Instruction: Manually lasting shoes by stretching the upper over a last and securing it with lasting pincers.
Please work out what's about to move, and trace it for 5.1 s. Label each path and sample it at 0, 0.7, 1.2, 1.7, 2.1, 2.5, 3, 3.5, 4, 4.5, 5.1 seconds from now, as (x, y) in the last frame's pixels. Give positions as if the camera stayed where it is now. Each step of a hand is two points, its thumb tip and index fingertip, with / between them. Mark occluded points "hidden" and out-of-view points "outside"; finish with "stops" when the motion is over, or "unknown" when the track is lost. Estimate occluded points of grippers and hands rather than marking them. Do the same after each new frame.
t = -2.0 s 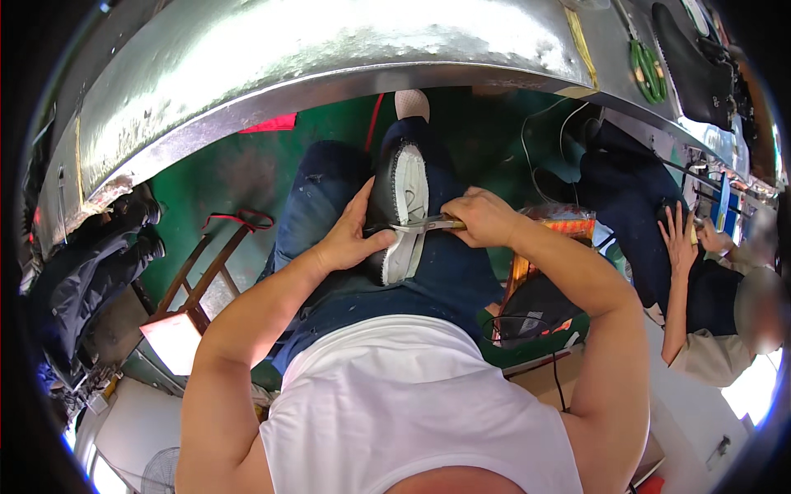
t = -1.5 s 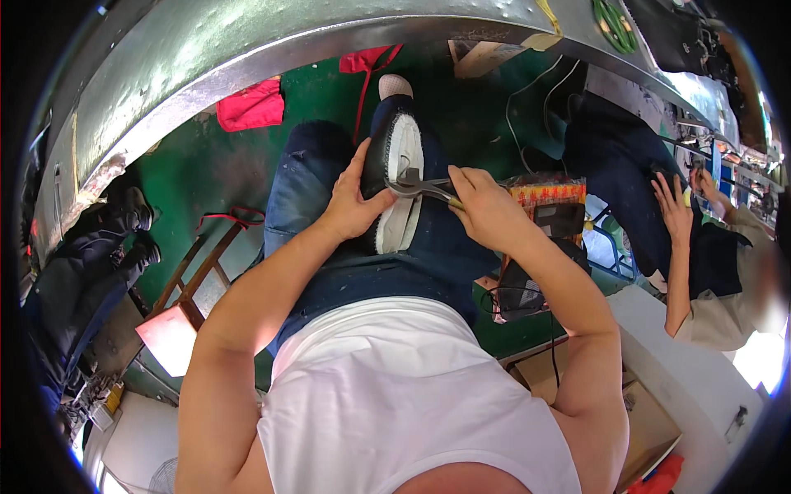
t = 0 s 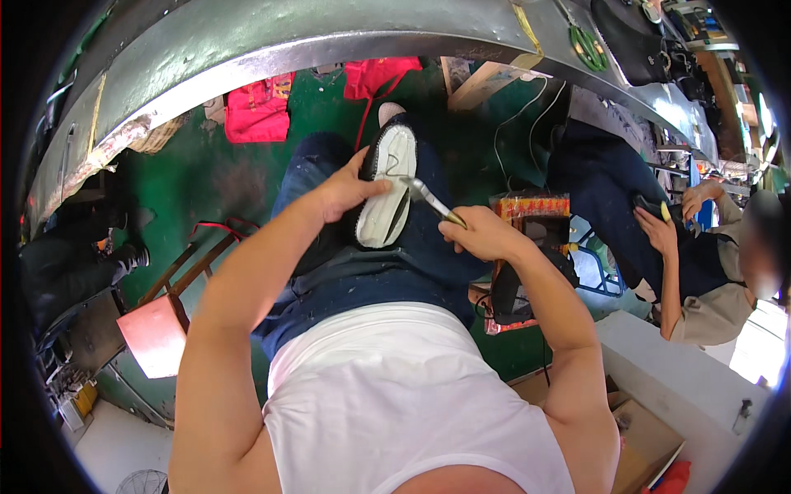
metal lasting pincers: (435, 204) (429, 221) (443, 209) (450, 208) (429, 211) (400, 215) (410, 206) (406, 210) (391, 215) (393, 187) (412, 167)
black ankle boot on a last: (387, 185) (396, 186) (380, 182) (389, 185) (369, 194) (373, 200) (379, 198) (386, 199) (373, 202) stops
left hand: (394, 188)/(378, 149) (383, 222)/(358, 173) (395, 144)/(369, 142) (342, 187)/(353, 167) (380, 212)/(361, 187) (384, 239)/(362, 189) (383, 239)/(354, 183) (390, 244)/(354, 189) (335, 184)/(360, 183) (347, 188)/(344, 173) (368, 200)/(367, 166)
right hand: (440, 222)/(451, 235) (434, 238)/(444, 250) (451, 219)/(435, 231) (458, 210)/(438, 225) (440, 240)/(438, 225) (438, 233)/(419, 208) (437, 222)/(425, 201) (433, 229)/(429, 207) (407, 236)/(409, 223) (414, 210)/(416, 184) (423, 197)/(436, 203)

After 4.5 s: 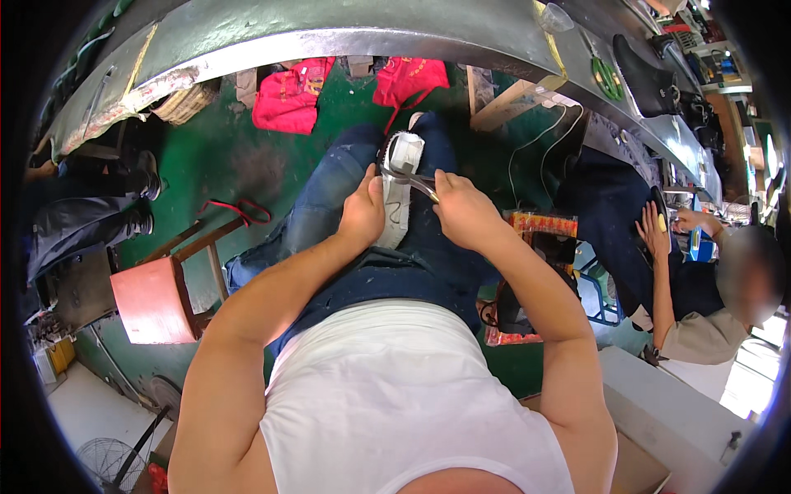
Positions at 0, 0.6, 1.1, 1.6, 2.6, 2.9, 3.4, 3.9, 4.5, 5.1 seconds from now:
metal lasting pincers: (418, 183) (438, 166) (455, 164) (456, 175) (406, 169) (473, 67) (468, 29) (456, 27) (459, 17) (465, 20)
black ankle boot on a last: (397, 191) (396, 191) (398, 195) (396, 192) (367, 188) (304, 102) outside outside stops
left hand: (374, 178)/(371, 166) (392, 192)/(396, 160) (385, 193)/(368, 167) (397, 188)/(373, 168) (389, 204)/(373, 178) (276, 131)/(286, 97) outside outside (487, 394)/(569, 385) (441, 243)/(452, 242)
right hand: (435, 207)/(440, 183) (446, 195)/(456, 204) (438, 190)/(439, 203) (448, 185)/(440, 199) (399, 195)/(401, 184) (463, 93)/(486, 77) (474, 35)/(486, 24) (471, 32)/(484, 27) (485, 19)/(499, 22) (485, 18)/(500, 21)

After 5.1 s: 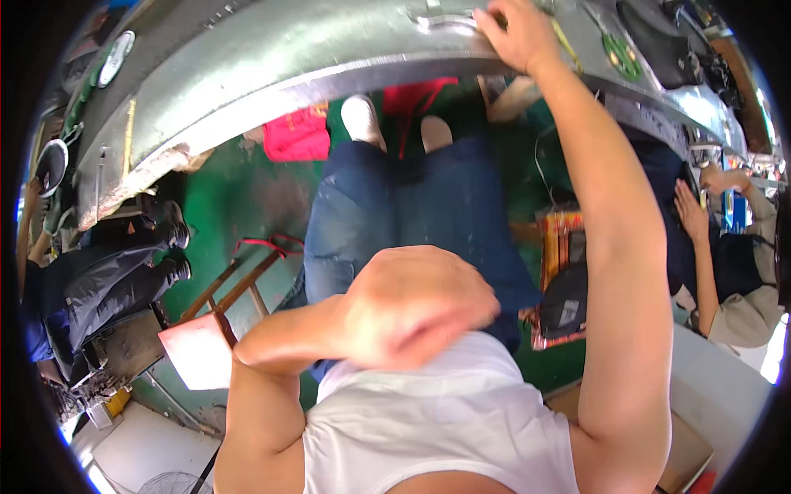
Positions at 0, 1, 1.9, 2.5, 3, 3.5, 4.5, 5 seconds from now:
metal lasting pincers: (455, 21) (466, 42) (519, 50) (470, 190) (477, 242) (477, 232) (465, 164) (463, 168)
black ankle boot on a last: hidden outside outside (417, 225) (425, 243) (441, 245) (451, 234) (443, 230)
left hand: (464, 316)/(475, 317) outside outside (391, 161)/(370, 116) (425, 204)/(410, 154) (434, 205)/(436, 167) (444, 269)/(433, 189) (432, 243)/(419, 190)
right hand: (477, 14)/(493, 13) (480, 51)/(500, 28) (539, 62)/(508, 66) (448, 265)/(436, 214) (478, 278)/(473, 266) (482, 269)/(481, 268) (465, 189)/(441, 199) (461, 190)/(451, 202)

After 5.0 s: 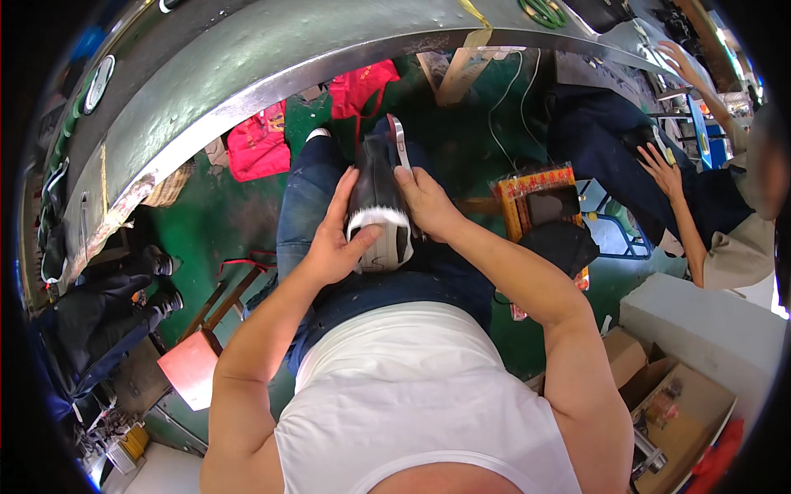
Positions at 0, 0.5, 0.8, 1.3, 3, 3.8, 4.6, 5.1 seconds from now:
metal lasting pincers: (400, 148) (430, 196) (413, 230) (399, 213) (394, 184) (465, 196) (424, 223) (403, 199)
black ankle boot on a last: (379, 207) (382, 211) (388, 208) (387, 209) (389, 204) (345, 170) (393, 204) (388, 200)
left hand: (374, 223)/(356, 176) (368, 244)/(357, 196) (388, 246)/(356, 206) (355, 216)/(365, 204) (386, 227)/(379, 191) (330, 202)/(316, 124) (373, 218)/(369, 214) (358, 193)/(374, 182)
right hand: (398, 168)/(397, 184) (425, 224)/(426, 212) (441, 247)/(429, 222) (430, 227)/(433, 212) (403, 194)/(421, 195) (459, 219)/(458, 217) (446, 248)/(436, 217) (427, 221)/(436, 213)

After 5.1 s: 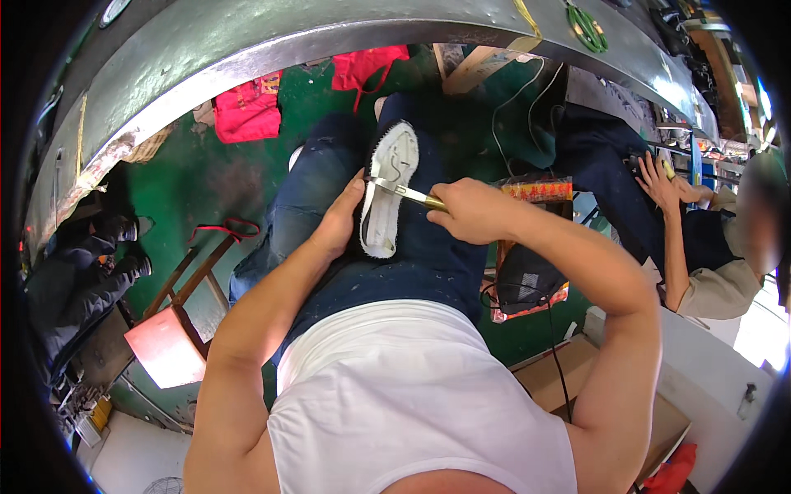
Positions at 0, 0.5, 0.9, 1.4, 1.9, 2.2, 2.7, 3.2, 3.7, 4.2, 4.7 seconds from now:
metal lasting pincers: (408, 193) (420, 182) (417, 183) (416, 199) (421, 144) (425, 157) (409, 191) (420, 198) (440, 203) (432, 176) (413, 0)
black ankle boot on a last: (388, 189) (395, 187) (390, 185) (396, 186) (395, 188) (396, 186) (393, 188) (391, 183) (356, 64) (328, 14) outside
left hand: (360, 178)/(374, 167) (390, 184)/(372, 149) (383, 187)/(366, 143) (384, 190)/(394, 151) (389, 186)/(399, 155) (389, 184)/(383, 142) (393, 201)/(367, 149) (391, 190)/(374, 153) (284, 52)/(368, 45) (268, 8)/(348, 6) unknown
right hand: (432, 219)/(440, 211) (439, 192)/(445, 181) (418, 207)/(419, 218) (410, 213)/(408, 227) (430, 156)/(436, 181) (427, 166)/(431, 187) (417, 207)/(429, 206) (426, 225)/(431, 226) (442, 212)/(436, 226) (438, 196)/(445, 200) (426, 17)/outside

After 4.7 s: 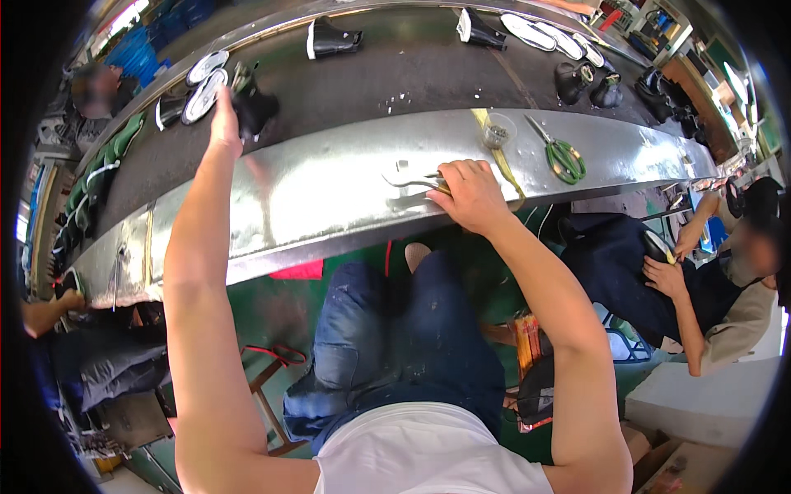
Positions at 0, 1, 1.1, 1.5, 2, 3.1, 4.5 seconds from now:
metal lasting pincers: (423, 183) (418, 200) (416, 202) (425, 196) (441, 267) (448, 377) (402, 401)
black ankle boot on a last: (332, 40) (344, 40) (346, 40) (341, 54) (398, 324) (331, 372) (335, 386)
left hand: (222, 85)/(240, 95) (326, 39)/(320, 54) (326, 38)/(320, 48) (304, 44)/(314, 46) (349, 286)/(338, 306) (286, 309)/(325, 303) (327, 332)/(363, 325)
right hand: (435, 197)/(445, 172) (437, 213)/(446, 184) (435, 214)/(446, 184) (440, 205)/(450, 174) (499, 262)/(444, 293) (464, 401)/(461, 388) (454, 392)/(430, 368)

